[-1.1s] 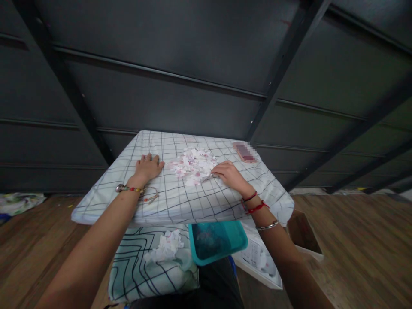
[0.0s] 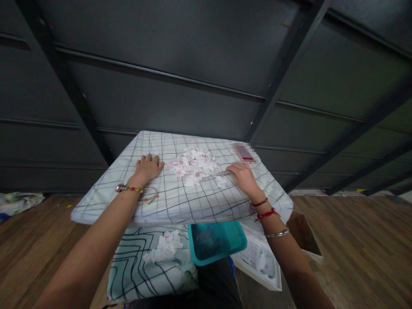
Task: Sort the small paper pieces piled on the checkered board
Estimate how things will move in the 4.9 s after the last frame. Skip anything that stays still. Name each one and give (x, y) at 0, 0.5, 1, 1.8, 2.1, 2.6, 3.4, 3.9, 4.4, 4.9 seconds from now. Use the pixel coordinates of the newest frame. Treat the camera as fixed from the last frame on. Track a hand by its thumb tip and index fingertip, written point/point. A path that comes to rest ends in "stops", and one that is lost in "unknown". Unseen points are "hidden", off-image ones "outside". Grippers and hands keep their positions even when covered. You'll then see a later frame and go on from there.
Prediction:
small clear plastic scraper: (223, 173) (225, 177) (232, 181) (227, 184) (226, 183) (219, 187) (218, 178) (216, 174) (220, 186) (215, 189)
small bunch of white paper pieces: (221, 182) (221, 182) (223, 185) (220, 189) (218, 191) (216, 193) stops
right hand: (231, 172)/(226, 173) (235, 176)/(230, 178) (240, 180)/(237, 183) (232, 185)/(231, 189) (232, 184)/(230, 187) (226, 188)/(224, 191) (226, 178)/(222, 178) (222, 173)/(218, 174) (224, 187)/(223, 191) (220, 192)/(218, 195)

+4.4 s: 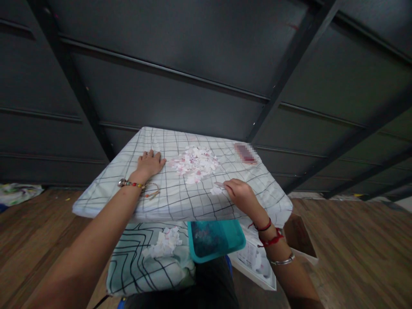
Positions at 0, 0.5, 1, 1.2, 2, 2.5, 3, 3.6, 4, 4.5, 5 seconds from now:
small clear plastic scraper: (221, 185) (216, 188) (215, 187) (207, 190) (197, 193) (193, 195) (180, 205) (182, 206) (200, 174) (199, 175) (196, 181)
small bunch of white paper pieces: (216, 190) (213, 191) (202, 195) (202, 195) (193, 200) (190, 202) (178, 216) (168, 237) (168, 237) hidden hidden
right hand: (225, 186)/(224, 189) (221, 190)/(219, 193) (218, 187)/(218, 193) (211, 192)/(209, 195) (204, 195)/(201, 196) (200, 198)/(197, 199) (187, 207)/(183, 209) (191, 208)/(186, 208) (207, 175)/(202, 176) (207, 177)/(200, 177) (203, 179)/(198, 183)

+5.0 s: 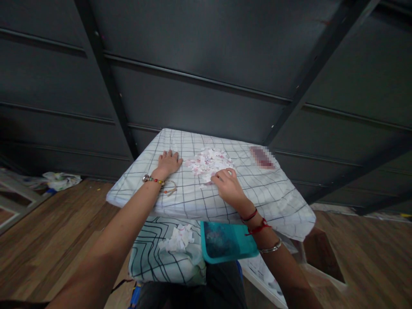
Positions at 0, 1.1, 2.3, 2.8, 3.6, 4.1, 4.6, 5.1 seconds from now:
small clear plastic scraper: (210, 182) (202, 193) (220, 179) (216, 180) (215, 180) (227, 175) stops
right hand: (218, 181)/(213, 184) (210, 191)/(207, 195) (226, 180)/(223, 180) (222, 180)/(219, 180) (222, 179)/(217, 180) (235, 173)/(230, 174) stops

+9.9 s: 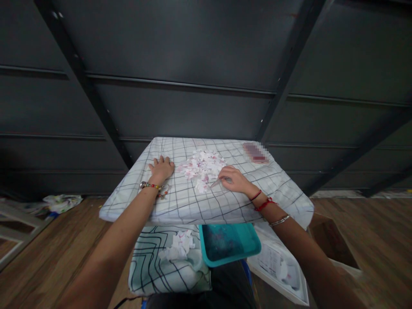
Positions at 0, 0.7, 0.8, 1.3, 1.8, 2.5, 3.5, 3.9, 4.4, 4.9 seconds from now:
small clear plastic scraper: (216, 182) (219, 180) (219, 180) (219, 178) (216, 183) (218, 184) (220, 186) (220, 198) (226, 213) (221, 180)
right hand: (223, 180)/(219, 182) (225, 179)/(223, 181) (226, 180)/(223, 181) (225, 178)/(222, 179) (223, 182)/(219, 184) (224, 181)/(220, 183) (226, 187)/(223, 189) (226, 196)/(225, 200) (231, 212)/(229, 215) (227, 180)/(223, 181)

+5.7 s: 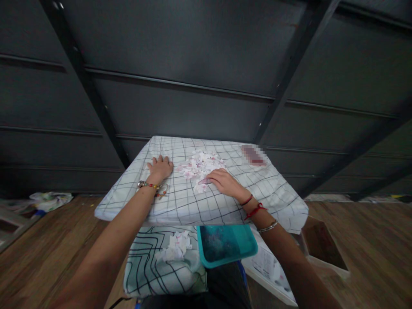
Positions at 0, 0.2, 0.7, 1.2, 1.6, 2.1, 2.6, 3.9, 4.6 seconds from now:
small clear plastic scraper: (204, 181) (207, 185) (208, 187) (212, 189) (214, 193) (223, 204) (215, 189) (219, 180) (221, 181)
right hand: (210, 180)/(206, 181) (212, 183)/(209, 185) (212, 184)/(211, 188) (214, 186)/(213, 189) (216, 189)/(216, 194) (227, 204)/(225, 208) (221, 188)/(218, 190) (225, 181)/(221, 181) (228, 182)/(225, 183)

